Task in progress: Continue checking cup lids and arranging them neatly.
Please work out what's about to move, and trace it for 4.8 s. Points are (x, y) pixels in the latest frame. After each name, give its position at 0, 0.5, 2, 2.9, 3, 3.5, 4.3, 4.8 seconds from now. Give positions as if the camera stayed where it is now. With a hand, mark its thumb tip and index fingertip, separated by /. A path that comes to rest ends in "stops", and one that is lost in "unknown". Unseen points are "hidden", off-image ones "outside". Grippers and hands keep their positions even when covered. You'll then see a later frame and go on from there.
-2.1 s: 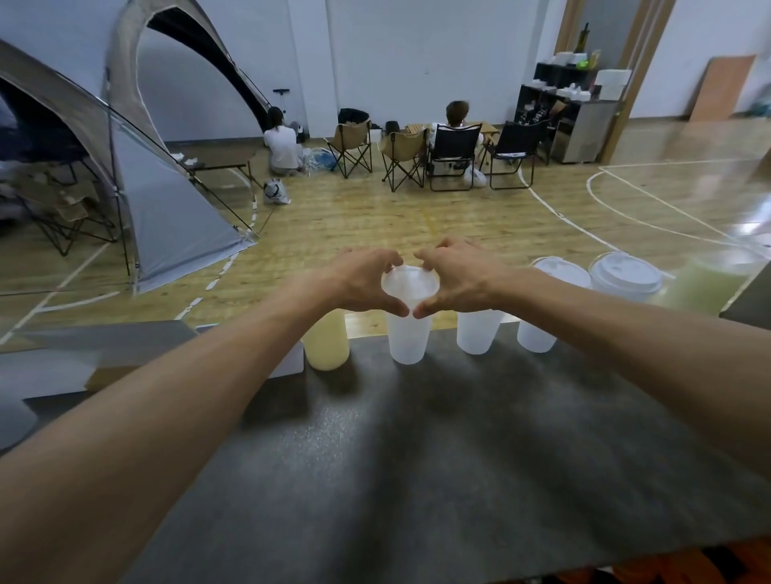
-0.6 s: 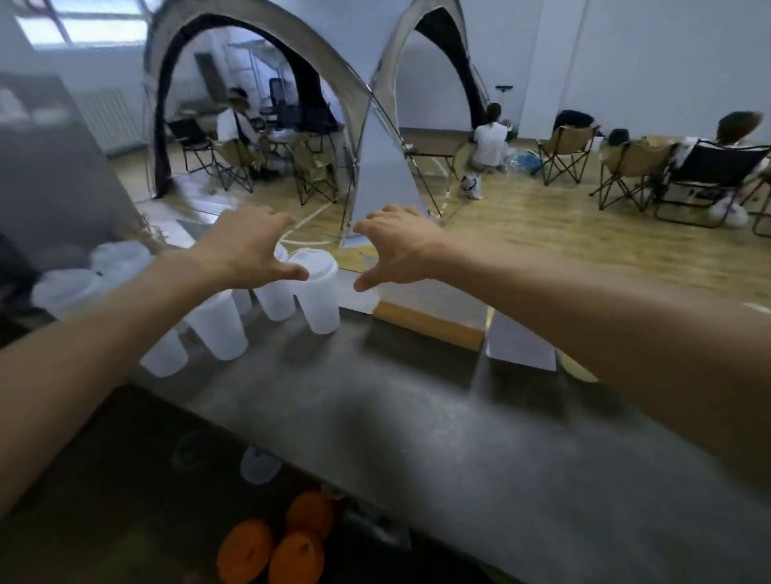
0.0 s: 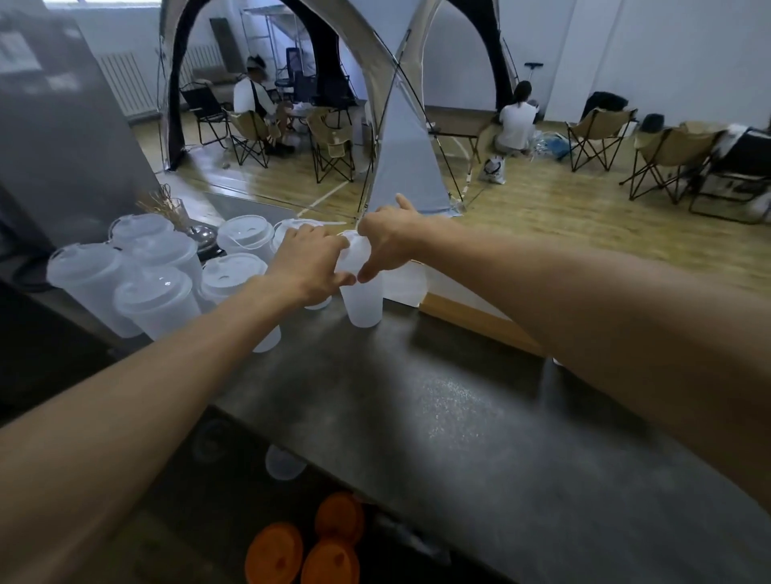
translucent lidded plastic cup: (360, 282) (523, 342) outside outside outside outside outside outside
left hand: (357, 276)/(347, 243) (494, 348)/(499, 298) outside outside outside outside outside outside
right hand: (353, 276)/(367, 245) (519, 344)/(526, 281) outside outside outside outside outside outside

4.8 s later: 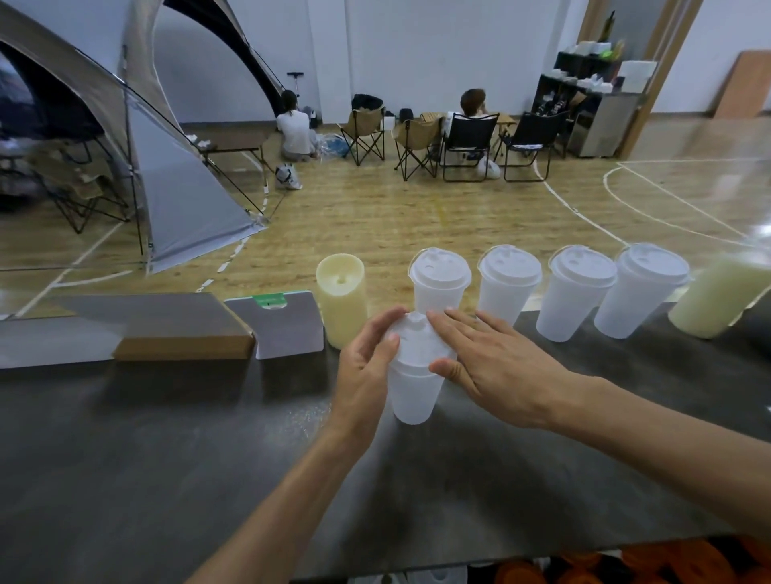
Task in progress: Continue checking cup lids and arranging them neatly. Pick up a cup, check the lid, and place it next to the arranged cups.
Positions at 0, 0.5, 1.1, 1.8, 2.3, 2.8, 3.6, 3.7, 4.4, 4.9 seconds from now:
translucent lidded plastic cup: (416, 367) (415, 366) (415, 368) (415, 367) (505, 355) (679, 343) (691, 340) stops
left hand: (394, 338)/(404, 311) (400, 319)/(404, 307) (424, 311)/(425, 297) (410, 373)/(400, 313) (514, 373)/(507, 309) (698, 350)/(672, 311) (703, 354)/(662, 300) (692, 351)/(648, 298) (136, 397)/(111, 325) outside
right hand: (429, 358)/(426, 306) (431, 356)/(428, 306) (431, 357)/(430, 307) (430, 356)/(430, 305) (525, 383)/(516, 308) (719, 360)/(706, 291) (744, 349)/(722, 280) (742, 337)/(720, 266) (150, 397)/(143, 304) outside

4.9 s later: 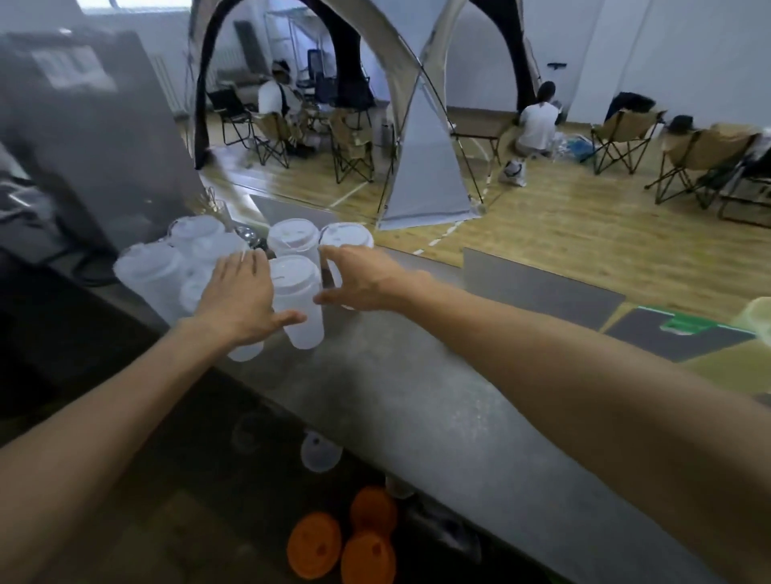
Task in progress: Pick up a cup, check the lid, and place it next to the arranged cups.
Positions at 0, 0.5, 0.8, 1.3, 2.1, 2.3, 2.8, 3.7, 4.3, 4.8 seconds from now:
translucent lidded plastic cup: (296, 301) (345, 310) (540, 373) outside outside outside outside outside outside outside
left hand: (309, 314)/(263, 260) (345, 323)/(333, 269) (525, 381)/(530, 302) outside outside outside outside outside outside outside
right hand: (316, 299)/(321, 259) (348, 315)/(358, 281) (558, 383)/(562, 335) outside outside outside outside outside outside outside

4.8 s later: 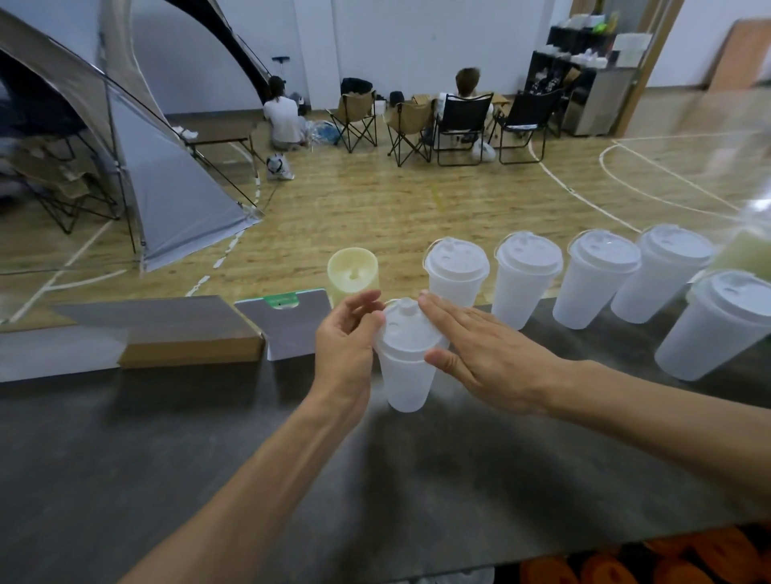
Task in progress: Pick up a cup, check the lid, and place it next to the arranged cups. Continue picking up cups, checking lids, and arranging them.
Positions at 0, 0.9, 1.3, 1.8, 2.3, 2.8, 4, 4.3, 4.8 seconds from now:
translucent lidded plastic cup: (410, 354) (412, 353) (416, 356) (471, 349) (650, 328) (654, 326) hidden hidden hidden
left hand: (383, 313)/(383, 295) (413, 294)/(413, 290) (401, 317)/(382, 278) (479, 358)/(461, 290) (660, 335)/(634, 285) (662, 334)/(632, 283) outside outside outside
right hand: (422, 349)/(417, 291) (423, 348)/(414, 291) (424, 351)/(415, 292) (487, 363)/(474, 296) (672, 329)/(659, 272) (672, 323)/(659, 273) outside outside outside

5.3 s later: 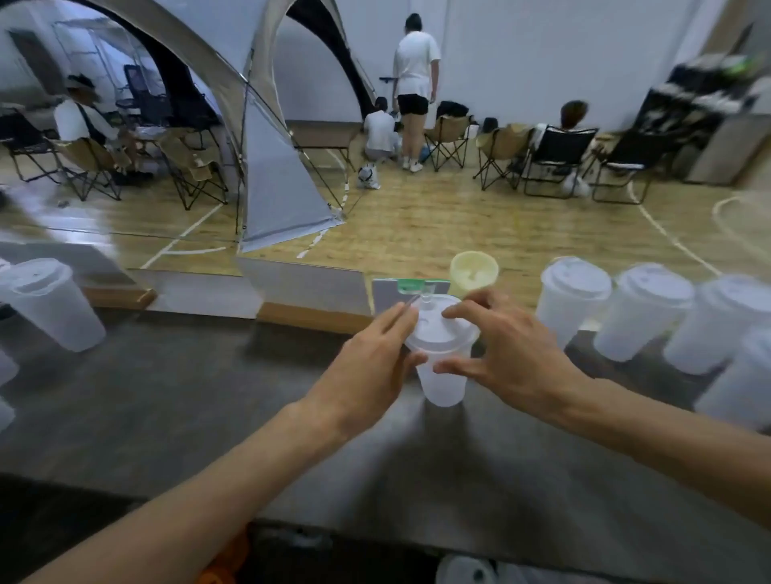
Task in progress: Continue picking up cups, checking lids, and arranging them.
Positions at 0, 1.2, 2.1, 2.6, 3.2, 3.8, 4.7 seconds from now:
translucent lidded plastic cup: (441, 350) (546, 383) (554, 386) (557, 390) (561, 385) (554, 385) (558, 390)
left hand: (421, 348)/(417, 297) (549, 386)/(528, 339) (550, 388)/(532, 335) (547, 372)/(536, 336) (525, 357)/(546, 335) (528, 330)/(525, 313) (548, 313)/(544, 316)
right hand: (432, 371)/(441, 314) (542, 321)/(554, 336) (566, 364)/(562, 334) (570, 360)/(566, 337) (574, 364)/(556, 324) stops

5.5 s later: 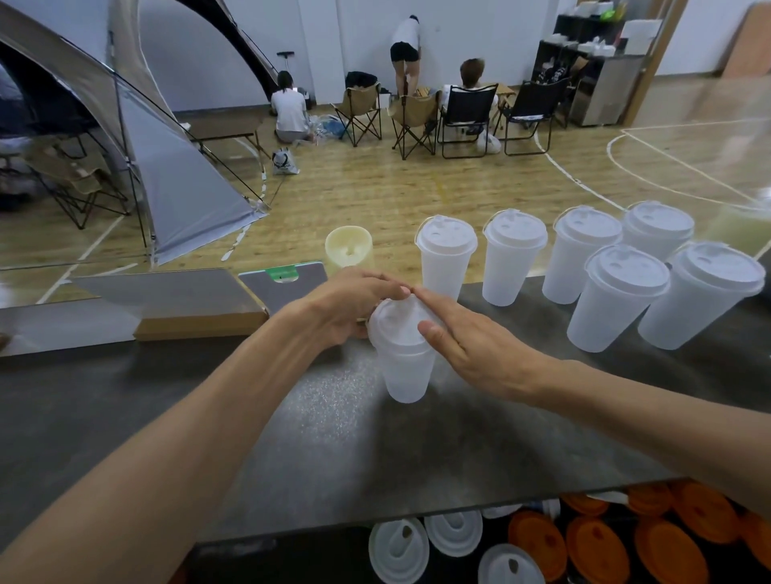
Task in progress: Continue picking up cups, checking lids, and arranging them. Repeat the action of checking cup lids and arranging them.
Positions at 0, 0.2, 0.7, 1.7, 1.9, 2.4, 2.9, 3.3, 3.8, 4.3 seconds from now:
translucent lidded plastic cup: (406, 348) (406, 347) (416, 350) (543, 304) (543, 304) (498, 318) stops
translucent lidded plastic cup: hidden hidden hidden hidden hidden outside outside outside outside (324, 325)
left hand: (409, 297)/(412, 296) (410, 297)/(412, 295) (421, 370)/(410, 310) (558, 315)/(525, 270) (543, 312)/(509, 255) (225, 336)/(204, 279) outside outside outside (304, 334)/(299, 279)
right hand: (416, 320)/(406, 283) (415, 321)/(406, 284) (403, 353)/(409, 296) (547, 312)/(534, 252) (546, 312)/(531, 244) (259, 334)/(241, 267) outside outside outside (324, 337)/(300, 275)

